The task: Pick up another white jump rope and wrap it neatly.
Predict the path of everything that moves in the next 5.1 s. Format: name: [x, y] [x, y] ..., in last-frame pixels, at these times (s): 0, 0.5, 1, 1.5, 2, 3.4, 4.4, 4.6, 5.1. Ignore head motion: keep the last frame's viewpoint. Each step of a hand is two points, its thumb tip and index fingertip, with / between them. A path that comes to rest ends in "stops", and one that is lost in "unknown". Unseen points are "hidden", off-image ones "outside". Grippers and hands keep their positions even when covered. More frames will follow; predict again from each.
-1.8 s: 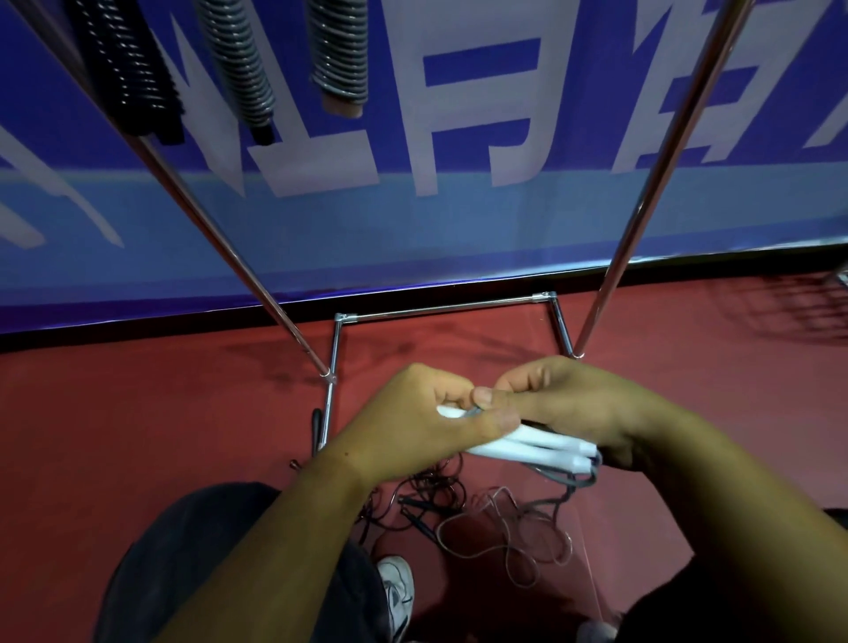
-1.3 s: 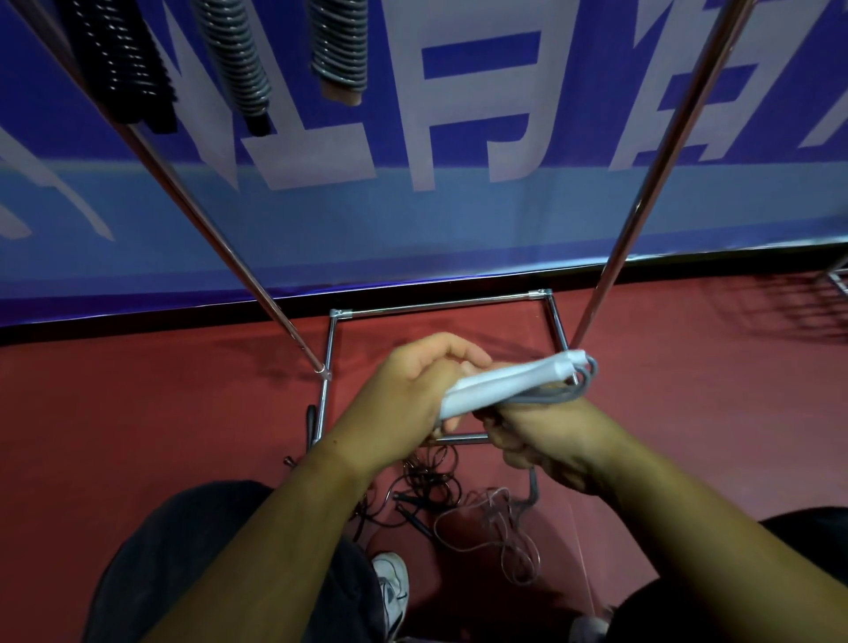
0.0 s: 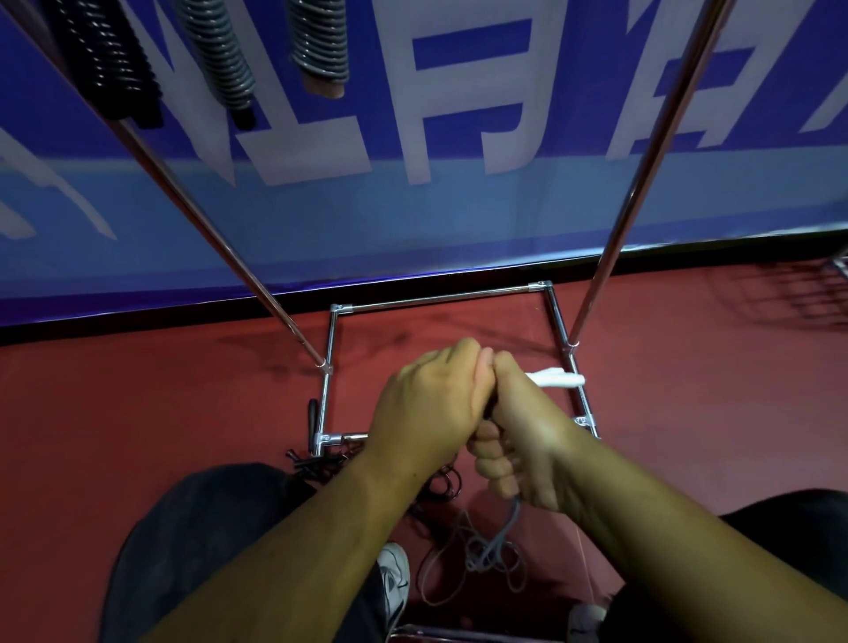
white-handled jump rope with gray cord: [504, 382] [535, 357] [528, 365] [519, 376] [535, 360] [495, 325] [540, 326] [537, 325] [495, 305]
left hand: [481, 349]/[464, 377] [488, 336]/[491, 348] [432, 300]/[483, 375] [448, 309]/[455, 394] [443, 298]/[479, 365] [447, 313]/[464, 343] [508, 370]/[498, 319] [480, 331]/[508, 323] [462, 326]/[475, 326]
right hand: [481, 353]/[495, 419] [504, 339]/[494, 400] [485, 338]/[477, 411] [451, 353]/[472, 430] [476, 341]/[449, 388] [457, 366]/[461, 392] [509, 312]/[526, 353] [495, 306]/[498, 365] [475, 320]/[480, 388]

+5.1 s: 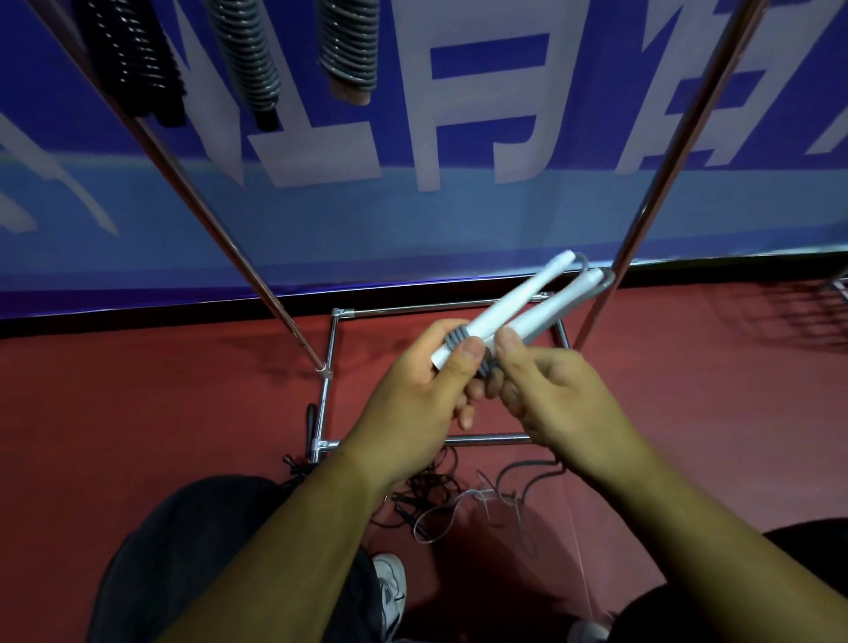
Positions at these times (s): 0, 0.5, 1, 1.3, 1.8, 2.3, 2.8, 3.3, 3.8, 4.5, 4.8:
white-handled jump rope with gray cord: [517, 318] [518, 325] [556, 333] [541, 340] [519, 328] [543, 341] [523, 335] [493, 315] [526, 347] [529, 329] [521, 326]
left hand: [482, 339]/[494, 339] [486, 355]/[489, 337] [519, 361]/[508, 308] [495, 369]/[504, 333] [486, 363]/[490, 315] [485, 395]/[505, 318] [490, 372]/[491, 339] [472, 351]/[470, 315] [469, 386]/[501, 329] [483, 349]/[488, 315] [482, 352]/[492, 307]
right hand: [498, 333]/[499, 402] [492, 348]/[500, 401] [514, 324]/[523, 375] [499, 327]/[513, 409] [493, 357]/[483, 401] [508, 323]/[519, 391] [496, 328]/[534, 385] [489, 356]/[481, 406] [509, 317]/[527, 393] [494, 333]/[524, 390] [491, 329]/[520, 402]

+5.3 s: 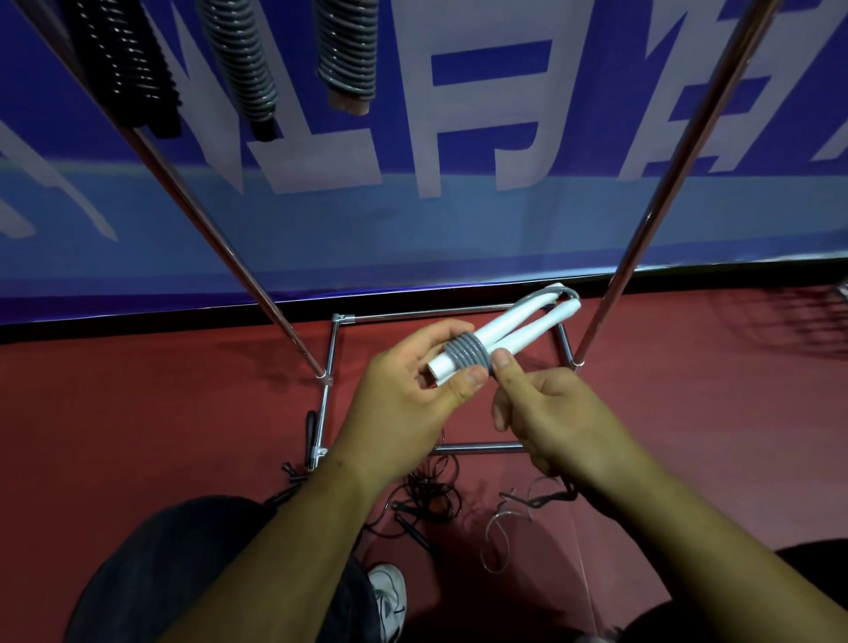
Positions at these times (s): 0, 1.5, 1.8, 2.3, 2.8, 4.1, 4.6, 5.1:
white-handled jump rope with gray cord: [505, 335] [495, 352] [512, 372] [498, 361] [486, 354] [484, 341] [506, 373] [496, 344]
left hand: [479, 371]/[478, 330] [484, 384]/[479, 348] [481, 402]/[495, 368] [473, 351]/[492, 339] [484, 365]/[468, 344] [480, 372]/[467, 332] [475, 397]/[503, 360] [487, 359]/[493, 326]
right hand: [491, 346]/[497, 429] [493, 351]/[490, 433] [499, 342]/[512, 421] [479, 360]/[504, 413] [483, 356]/[478, 434] [490, 348]/[483, 405] [504, 333]/[510, 414] [499, 341]/[501, 390]

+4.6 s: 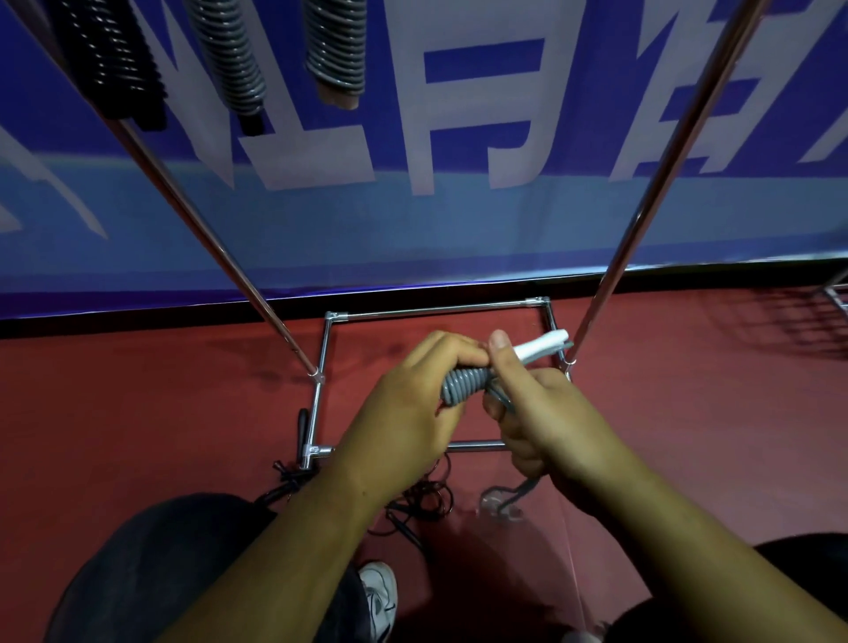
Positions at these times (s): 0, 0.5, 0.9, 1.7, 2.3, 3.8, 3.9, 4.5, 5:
white-handled jump rope with gray cord: [494, 370] [484, 341] [468, 343] [478, 351] [464, 340] [464, 347] [462, 347] [479, 365] [476, 360]
left hand: [463, 394]/[491, 357] [474, 356]/[481, 323] [464, 366]/[459, 330] [473, 368]/[472, 311] [464, 367]/[461, 319] [466, 368]/[464, 329] [467, 366]/[465, 328] [481, 391]/[483, 321] [461, 350]/[462, 313]
right hand: [492, 330]/[498, 411] [487, 338]/[488, 387] [478, 340]/[467, 406] [492, 331]/[482, 394] [473, 345]/[474, 398] [472, 348]/[489, 412] [471, 356]/[486, 403] [488, 328]/[494, 409] [479, 344]/[482, 405]

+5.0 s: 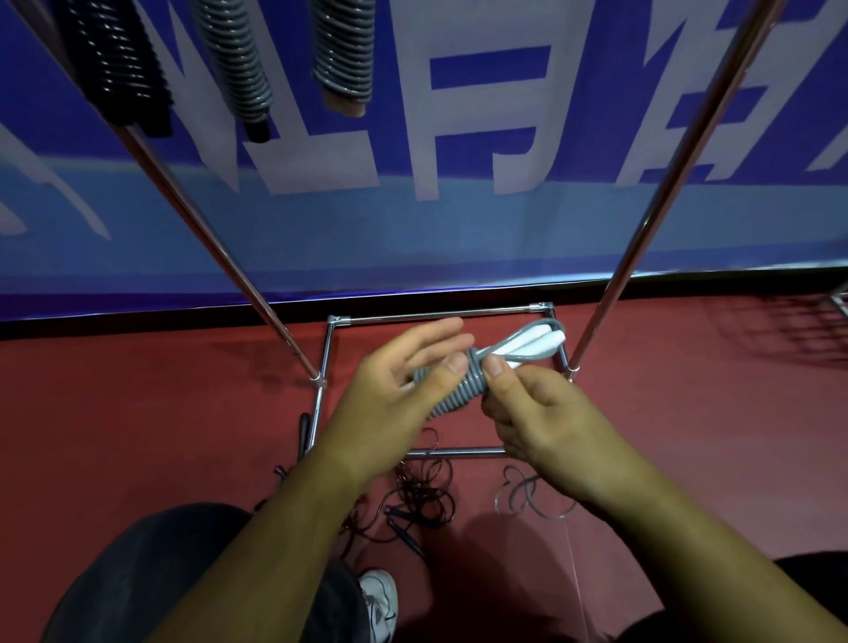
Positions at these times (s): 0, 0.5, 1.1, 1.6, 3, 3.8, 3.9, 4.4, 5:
white-handled jump rope with gray cord: [482, 371] [463, 357] [488, 384] [474, 392] [475, 382] [448, 363] [449, 364] [480, 385] [458, 389]
left hand: [467, 360]/[468, 322] [476, 383]/[470, 336] [486, 412]/[500, 358] [475, 384]/[490, 337] [470, 369]/[479, 346] [466, 373]/[467, 343] [467, 376]/[466, 343] [479, 401]/[494, 361] [480, 375]/[485, 351]
right hand: [485, 355]/[488, 417] [477, 359]/[510, 418] [500, 338]/[514, 414] [480, 359]/[487, 427] [489, 356]/[498, 418] [486, 380]/[473, 416] [488, 376]/[479, 420] [497, 342]/[513, 413] [480, 359]/[476, 424]

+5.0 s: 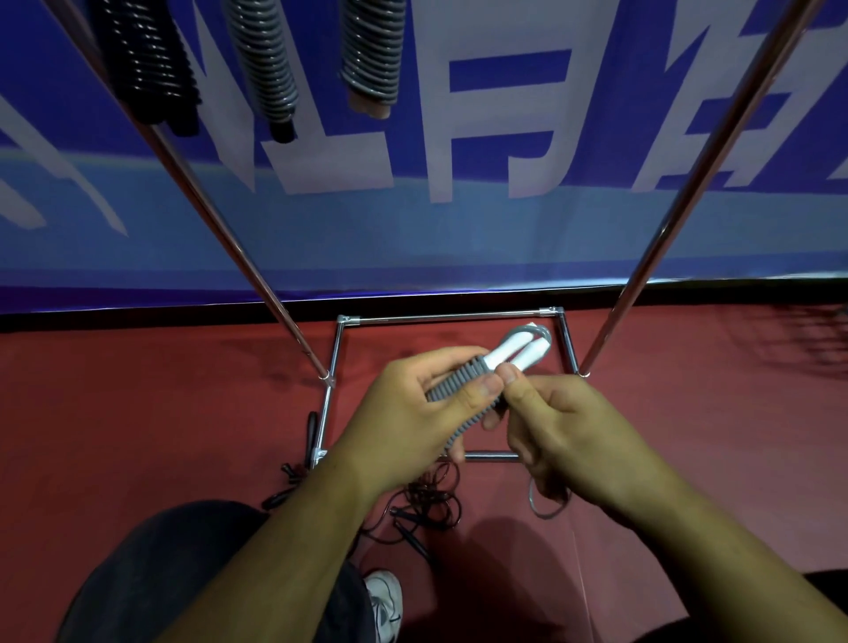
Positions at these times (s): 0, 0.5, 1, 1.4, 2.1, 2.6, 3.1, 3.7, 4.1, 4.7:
white-handled jump rope with gray cord: [477, 392] [454, 367] [480, 384] [495, 388] [469, 387] [483, 393] [483, 407] [456, 377] [478, 395] [486, 411]
left hand: [500, 379]/[505, 355] [477, 361]/[473, 354] [511, 403]/[494, 366] [503, 396]/[506, 360] [488, 378]/[493, 353] [506, 415]/[500, 365] [493, 374]/[511, 358] [489, 375]/[493, 358] [509, 408]/[496, 369] [500, 380]/[515, 358]
right hand: [501, 364]/[495, 429] [489, 394]/[498, 413] [504, 355]/[522, 437] [519, 350]/[513, 426] [505, 383]/[502, 417] [507, 351]/[532, 440] [505, 364]/[499, 406] [511, 383]/[498, 423] [503, 357]/[529, 436] [508, 363]/[497, 404]

